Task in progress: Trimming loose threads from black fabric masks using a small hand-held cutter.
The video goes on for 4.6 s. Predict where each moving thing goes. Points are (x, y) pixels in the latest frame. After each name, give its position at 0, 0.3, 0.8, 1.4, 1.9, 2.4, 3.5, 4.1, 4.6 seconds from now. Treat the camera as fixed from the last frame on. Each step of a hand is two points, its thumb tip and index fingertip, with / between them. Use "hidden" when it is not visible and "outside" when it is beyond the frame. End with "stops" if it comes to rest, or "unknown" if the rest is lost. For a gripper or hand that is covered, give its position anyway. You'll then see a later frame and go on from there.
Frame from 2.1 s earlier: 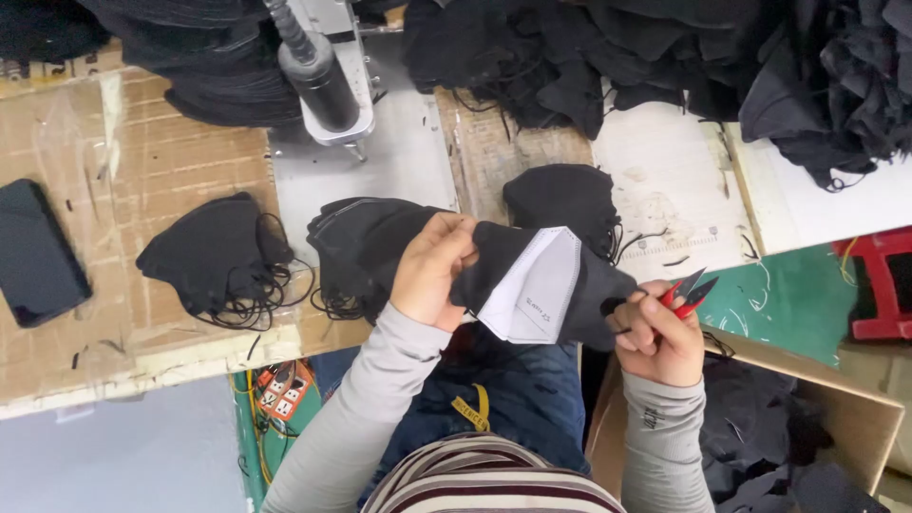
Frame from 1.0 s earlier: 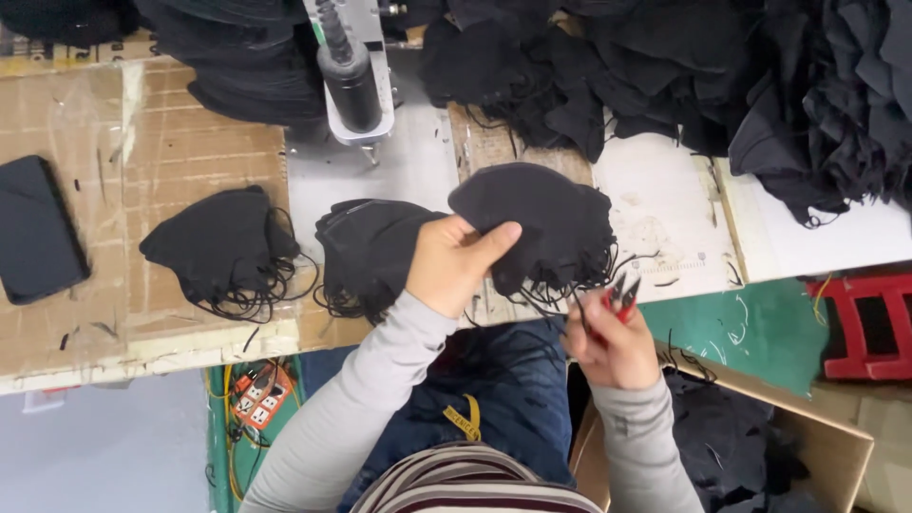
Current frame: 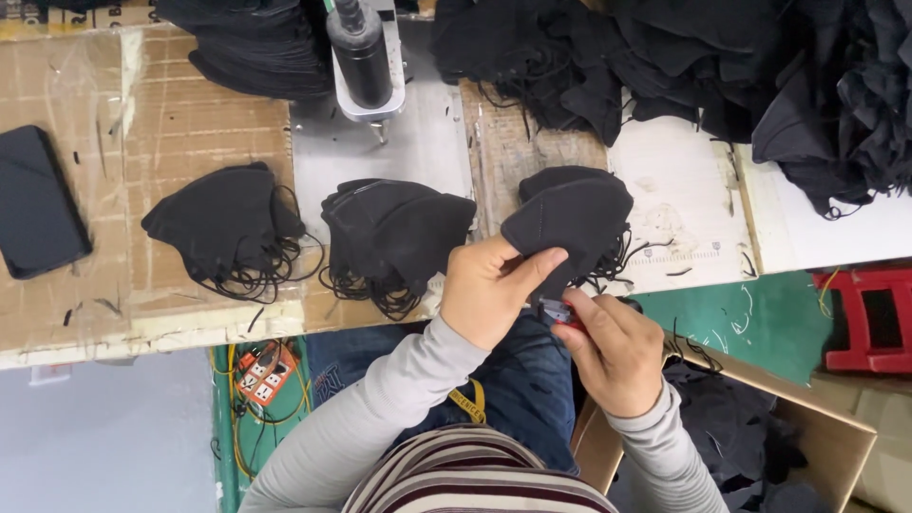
red thread snips: (566, 316) (557, 324) (601, 317) (622, 362) (607, 338) (478, 241) (670, 209) (666, 220) (712, 468)
black fabric mask: (567, 232) (564, 239) (543, 233) (526, 220) (386, 212) (403, 235) (395, 233) stops
black fabric mask: (577, 204) (577, 204) (577, 204) (577, 204) (577, 204) (577, 204) (581, 234) (569, 241) hidden
left hand: (559, 256)/(562, 231) (556, 263)/(552, 243) (524, 245)/(531, 214) (517, 240)/(527, 211) (383, 219)/(384, 194) (390, 257)/(388, 239) (551, 258)/(540, 227) (548, 253)/(546, 264) (546, 224)/(533, 178)
right hand: (555, 328)/(570, 291) (556, 332)/(571, 299) (597, 324)/(603, 289) (596, 370)/(600, 336) (570, 347)/(561, 329) (455, 247)/(459, 241) (630, 218)/(636, 212) (629, 222)/(634, 220) (696, 456)/(716, 462)

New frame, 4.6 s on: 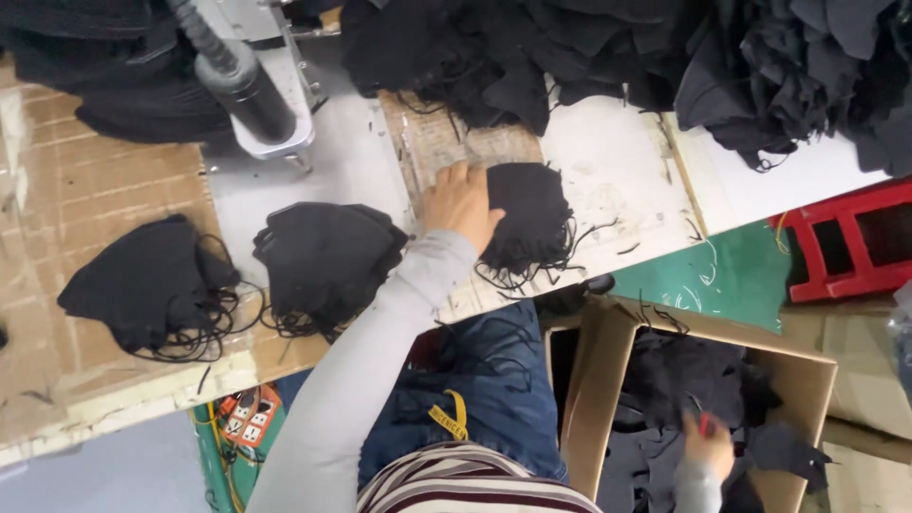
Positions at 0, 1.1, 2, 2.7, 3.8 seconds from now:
red thread snips: (704, 423) (629, 166) (703, 278) (678, 172) (570, 316)
black fabric mask: (522, 207) (551, 187) hidden hidden hidden
black fabric mask: hidden hidden (537, 196) (598, 159) (577, 225)
left hand: (500, 212)/(479, 166) (520, 204)/(526, 194) (504, 180)/(508, 163) (533, 239)/(542, 239) (557, 257)/(560, 238)
right hand: (687, 414)/(707, 417) (593, 167)/(602, 181) (679, 266)/(680, 254) (640, 167)/(645, 174) (561, 325)/(574, 289)

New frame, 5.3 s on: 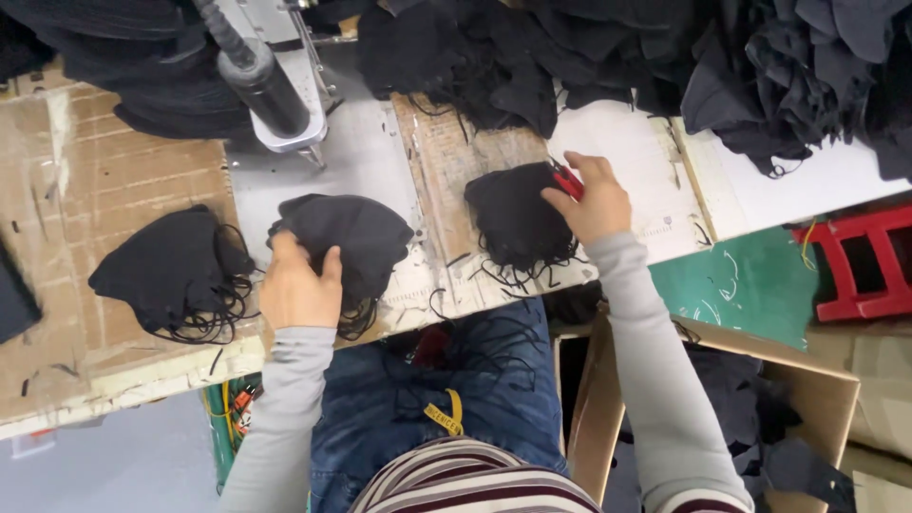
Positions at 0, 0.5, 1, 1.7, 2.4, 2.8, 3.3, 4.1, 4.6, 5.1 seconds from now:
red thread snips: (566, 180) (580, 160) (635, 228) (548, 293) (532, 304) (599, 302) (657, 270) (751, 443) (641, 231) (622, 266)
black fabric mask: (517, 211) (519, 187) (513, 191) (528, 206) (533, 225) (489, 203) (515, 226) hidden hidden hidden
black fabric mask: hidden hidden hidden hidden hidden hidden hidden (536, 212) (552, 215) (505, 208)
left hand: (337, 253)/(297, 238) (445, 272)/(413, 224) (496, 213)/(502, 202) (510, 233)/(511, 220) (515, 249)/(516, 222) (477, 223)/(488, 194) (499, 247)/(512, 224) (515, 220)/(500, 177) (513, 207)/(515, 198) (515, 229)/(525, 214)
right hand: (547, 190)/(565, 154) (553, 180)/(570, 170) (614, 236)/(600, 214) (537, 305)/(541, 269) (527, 316)/(536, 280) (580, 318)/(582, 280) (612, 272)/(622, 235) (731, 431)/(746, 433) (618, 241)/(617, 226) (612, 276)/(603, 247)

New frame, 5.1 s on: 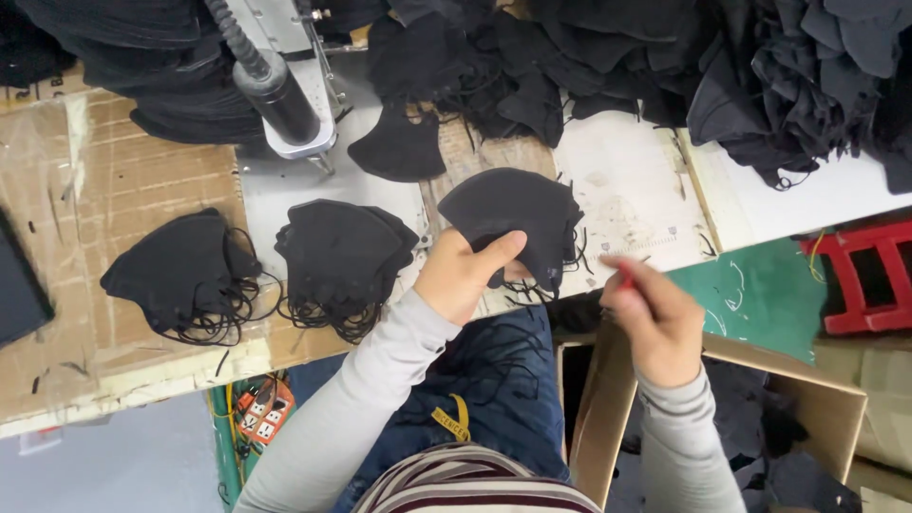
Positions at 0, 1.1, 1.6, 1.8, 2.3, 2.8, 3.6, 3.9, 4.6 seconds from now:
red thread snips: (626, 279) (566, 205) (558, 195) (564, 193) (625, 184) (646, 221) (721, 334) (543, 269) (695, 247)
black fabric mask: (510, 221) (343, 256) stops
black fabric mask: hidden (518, 220) (518, 220) (516, 219) (537, 213) (560, 231) hidden hidden hidden
black fabric mask: hidden hidden hidden hidden hidden hidden (518, 201) (524, 218) (543, 247)
left hand: (518, 241)/(529, 226) (341, 274)/(287, 246) (343, 280)/(275, 242) (334, 277)/(276, 244) (508, 226)/(500, 228) (522, 230)/(521, 228) (483, 178)/(479, 173) (480, 190)/(480, 187) (438, 254)/(447, 253)
right hand: (616, 289)/(607, 260) (550, 215)/(570, 189) (546, 222)/(559, 184) (556, 201)/(569, 183) (599, 205)/(599, 195) (636, 225)/(636, 216) (697, 325)/(693, 328) (532, 262)/(544, 223) (653, 250)/(646, 248)

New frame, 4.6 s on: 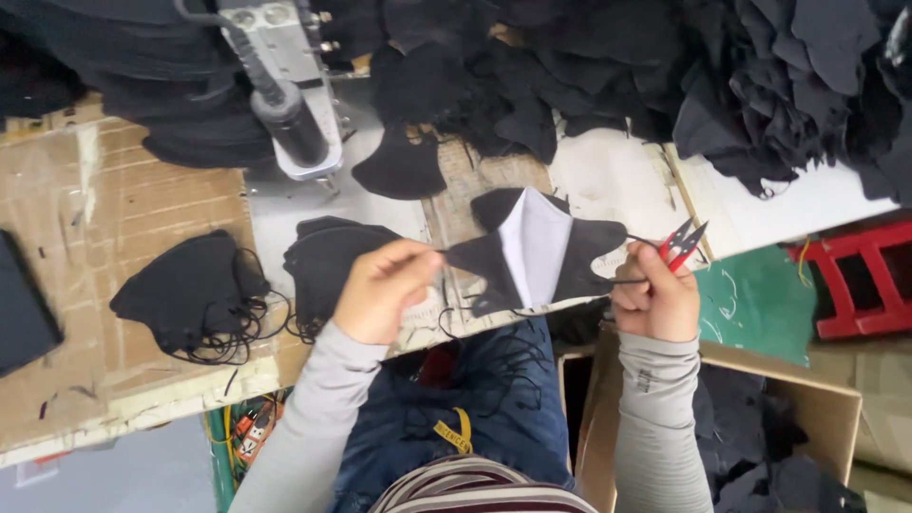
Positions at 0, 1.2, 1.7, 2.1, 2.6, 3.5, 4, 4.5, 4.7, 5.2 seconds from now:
red thread snips: (680, 247) (582, 362) (640, 367) (740, 380) (673, 389) (624, 253) (611, 199) (603, 211) (560, 244) (545, 350)
black fabric mask: (536, 252) (528, 356) (583, 362) (686, 352) (609, 363) hidden hidden hidden hidden hidden
black fabric mask: hidden (521, 228) (521, 228) (521, 228) (521, 228) (521, 228) (530, 219) (442, 244) (452, 244) (443, 312)
left hand: (435, 262)/(444, 261) (500, 363)/(492, 325) (476, 305)/(489, 314) (476, 343)/(483, 354) (546, 341)/(544, 335) (457, 417)/(480, 393) (470, 252)/(439, 202) (417, 248)/(419, 224) (430, 254)/(431, 232) (421, 277)/(414, 286)
right hand: (641, 251)/(634, 249) (547, 359)/(561, 353) (603, 368)/(616, 381) (701, 353)/(717, 344) (629, 366)/(647, 362) (609, 252)/(617, 237) (577, 218)/(584, 209) (575, 215)/(568, 216) (542, 254)/(524, 255) (519, 317)/(507, 313)

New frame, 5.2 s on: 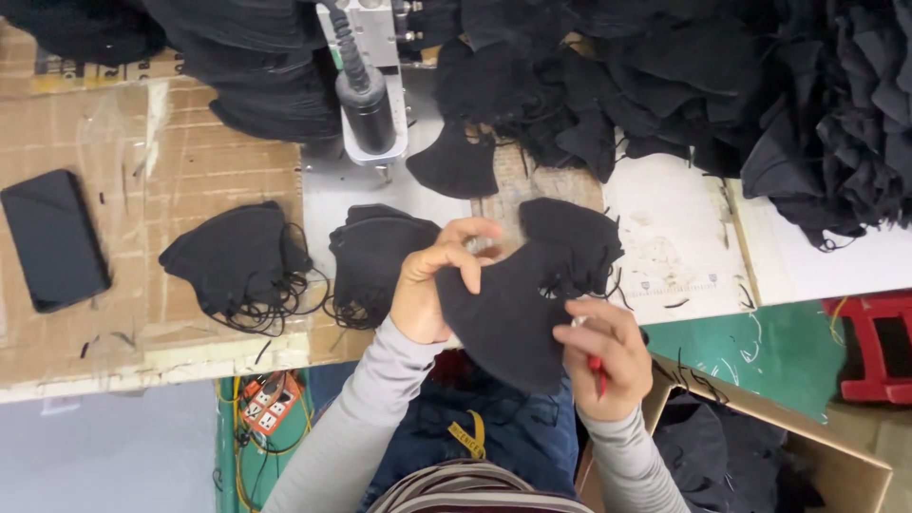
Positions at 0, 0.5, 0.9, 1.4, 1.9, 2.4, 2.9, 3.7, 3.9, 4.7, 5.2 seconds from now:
red thread snips: (597, 370) (607, 377) (522, 454) (598, 348) (616, 324) (587, 343) (615, 230) (634, 267) (593, 306) (580, 316) (589, 317)
black fabric mask: (506, 316) (538, 320) (476, 349) (529, 341) (527, 371) (516, 357) (406, 256) (391, 259) stops
black fabric mask: (573, 239) (573, 239) (573, 239) (573, 239) (573, 239) (573, 239) (572, 239) (550, 243) (555, 233) (500, 226) (496, 247)
left hand: (480, 276)/(475, 284) (484, 307)/(491, 293) (463, 293)/(454, 309) (510, 345)/(497, 307) (485, 324)/(492, 321) (476, 342)/(480, 297) (383, 241)/(381, 203) (528, 257)/(539, 244) (523, 253)/(532, 239) (477, 251)/(482, 235) (478, 262)/(484, 250)
right hand: (572, 332)/(564, 327) (574, 355)/(571, 340) (513, 404)/(509, 388) (556, 353)/(568, 352) (578, 339)/(589, 343) (569, 337)/(572, 327) (590, 243)/(620, 230) (613, 278)/(604, 252) (592, 292)/(563, 272) (568, 322)/(556, 320) (577, 324)/(566, 326)

